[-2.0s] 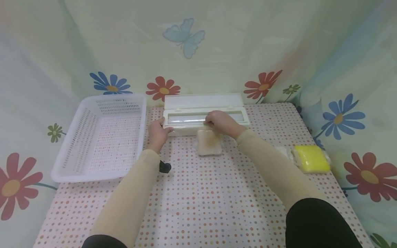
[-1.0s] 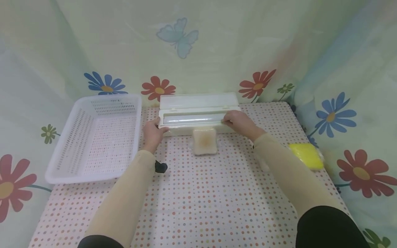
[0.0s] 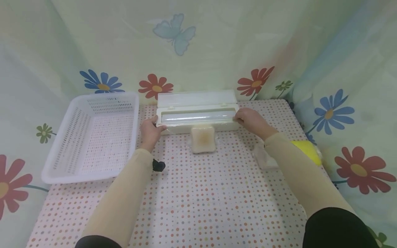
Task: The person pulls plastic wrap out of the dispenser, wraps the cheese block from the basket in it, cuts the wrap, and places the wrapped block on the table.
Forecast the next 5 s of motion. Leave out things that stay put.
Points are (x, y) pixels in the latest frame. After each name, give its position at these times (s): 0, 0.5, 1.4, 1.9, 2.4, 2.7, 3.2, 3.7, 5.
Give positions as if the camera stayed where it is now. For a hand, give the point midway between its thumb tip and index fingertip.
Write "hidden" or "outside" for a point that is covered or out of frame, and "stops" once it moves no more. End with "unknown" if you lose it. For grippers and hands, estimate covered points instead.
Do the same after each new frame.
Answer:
left hand: (170, 121) (170, 121) (170, 121) (173, 128) (188, 135) (194, 138) (197, 141) (203, 143) (202, 140)
right hand: (245, 120) (248, 120) (252, 122) (245, 123) (243, 124) (238, 128) (228, 138) (227, 142) (226, 138)

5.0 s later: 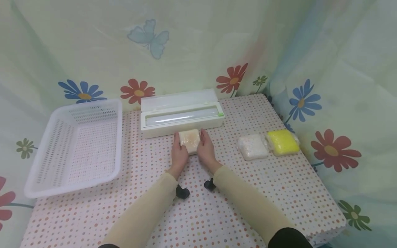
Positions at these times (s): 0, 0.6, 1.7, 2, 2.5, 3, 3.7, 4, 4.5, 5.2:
cream cheese block in plastic wrap: (190, 141) (190, 143) (194, 154) (195, 156) (195, 156) (194, 156) (195, 156) (194, 157) (192, 148) (189, 141)
left hand: (188, 139) (189, 141) (199, 150) (202, 156) (198, 159) (192, 157) (196, 160) (196, 160) (190, 141) (185, 138)
right hand: (210, 135) (210, 139) (209, 146) (204, 155) (207, 156) (211, 155) (212, 156) (211, 156) (210, 141) (210, 139)

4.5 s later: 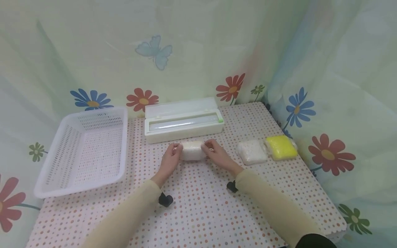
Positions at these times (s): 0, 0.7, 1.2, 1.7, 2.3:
cream cheese block in plastic wrap: (193, 151) (190, 145) (190, 147) (193, 157) (193, 160)
left hand: (191, 145) (187, 142) (188, 141) (190, 151) (191, 154)

